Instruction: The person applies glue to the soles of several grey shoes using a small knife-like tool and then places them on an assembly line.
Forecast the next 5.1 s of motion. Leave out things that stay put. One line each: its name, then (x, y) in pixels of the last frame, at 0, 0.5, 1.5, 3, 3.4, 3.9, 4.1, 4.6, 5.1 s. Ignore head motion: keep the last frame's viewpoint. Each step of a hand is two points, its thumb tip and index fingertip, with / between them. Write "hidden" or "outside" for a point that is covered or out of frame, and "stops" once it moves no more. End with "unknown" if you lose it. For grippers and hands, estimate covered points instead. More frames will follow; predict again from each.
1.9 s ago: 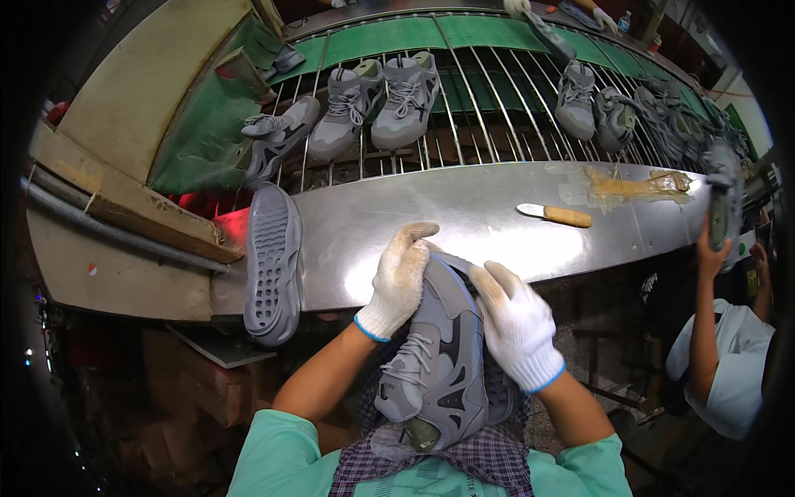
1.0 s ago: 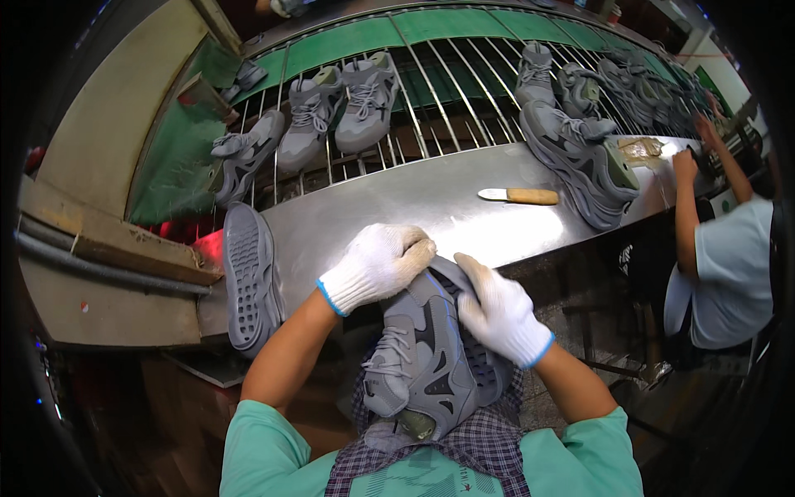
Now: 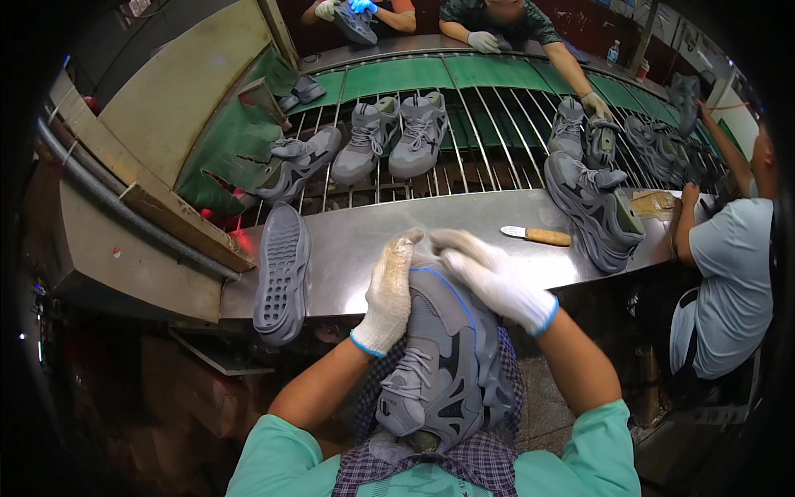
grey sneaker with black accents: (447, 360) (438, 363) (477, 368) (488, 356) (490, 317) (453, 196) (446, 190) (424, 179) (405, 185)
left hand: (397, 247)/(414, 237) (401, 266)/(403, 231) (448, 385)/(461, 319) (467, 398)/(442, 363) (455, 356)/(440, 255) (459, 225)/(399, 152) (453, 210)/(392, 144) (417, 169)/(351, 135) (395, 158)/(335, 133)
right hand: (446, 263)/(434, 239) (441, 336)/(447, 274) (473, 348)/(471, 301) (490, 405)/(501, 349) (481, 345)/(471, 297) (456, 119)/(454, 120) (451, 126)/(451, 120) (414, 117)/(425, 88) (417, 177)/(438, 138)

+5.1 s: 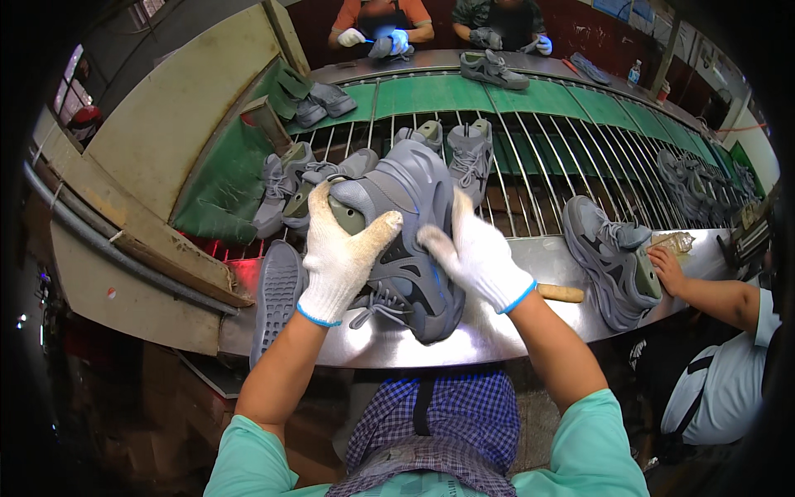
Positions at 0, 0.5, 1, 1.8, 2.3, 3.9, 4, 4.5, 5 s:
grey sneaker with black accents: (407, 242) (442, 234) (516, 338) (433, 307) (442, 311) (428, 317) (430, 319) (432, 328) (422, 343)
small wooden-handled knife: (549, 292) (549, 292) (549, 292) (539, 280) (577, 305) (452, 361) (497, 326) (508, 311) (493, 283)
left hand: (397, 217)/(336, 180) (439, 252)/(373, 189) (527, 406)/(563, 394) (391, 301)/(389, 241) (411, 322)/(409, 263) (472, 273)/(475, 247) (480, 287)/(476, 250) (460, 324)/(482, 259) (452, 335)/(480, 273)
right hand: (421, 234)/(448, 186) (463, 239)/(499, 194) (585, 350)/(598, 304) (539, 294)/(544, 270) (566, 310)/(566, 293) (478, 353)/(455, 357) (504, 331)/(482, 335) (493, 326)/(492, 306) (460, 307)/(481, 287)

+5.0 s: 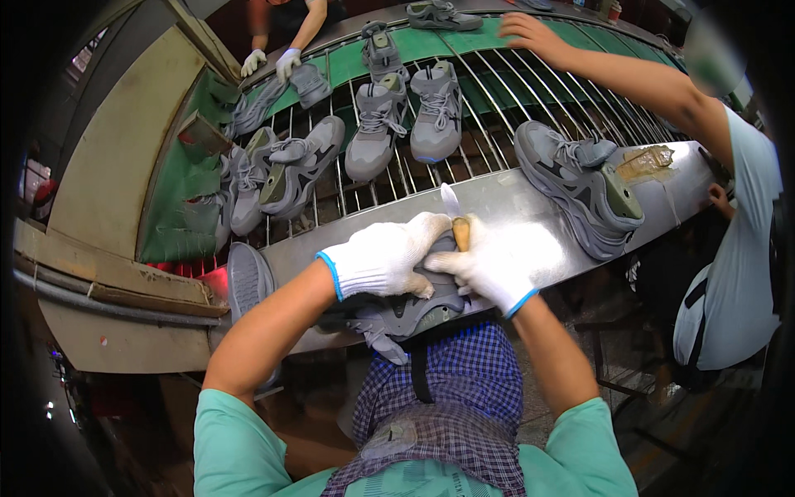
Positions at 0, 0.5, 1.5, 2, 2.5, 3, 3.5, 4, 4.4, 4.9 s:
grey sneaker with black accents: (397, 304) (376, 286) (371, 285) (380, 285) (370, 285) (372, 287) (376, 278) (380, 374) (387, 368) (372, 365)
small wooden-handled knife: (460, 227) (407, 315) (414, 269) (416, 277) (399, 285) (383, 281) (484, 236) stops
left hand: (426, 290)/(443, 220) (407, 246)/(406, 222) (357, 275)/(361, 231) (377, 294)/(391, 227) (349, 275)/(352, 235) (348, 279)/(357, 241) (284, 288)/(284, 276) (336, 277)/(349, 279) (332, 277)/(341, 274) (303, 280)/(321, 275)
right hand: (428, 259)/(449, 234) (405, 312)/(396, 317) (420, 277)/(424, 274) (426, 286)/(437, 278) (411, 296)/(426, 281) (388, 295)/(415, 283) (422, 233)/(437, 204) (418, 389)/(434, 359) (365, 306)/(372, 283) (420, 401)/(418, 355)

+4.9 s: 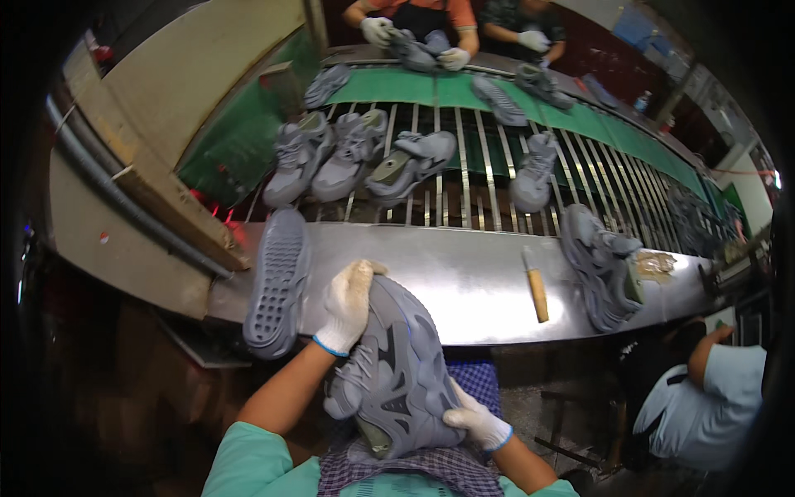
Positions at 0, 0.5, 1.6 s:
grey sneaker with black accents: (397, 370) (607, 162) (593, 127)
grey sneaker with black accents: (601, 267) (601, 267) (583, 264)
left hand: (368, 267)/(380, 270) (377, 270)/(376, 258) (596, 288)/(590, 231)
right hand: (443, 414)/(434, 375) (649, 209)/(647, 198) (590, 293)/(564, 290)

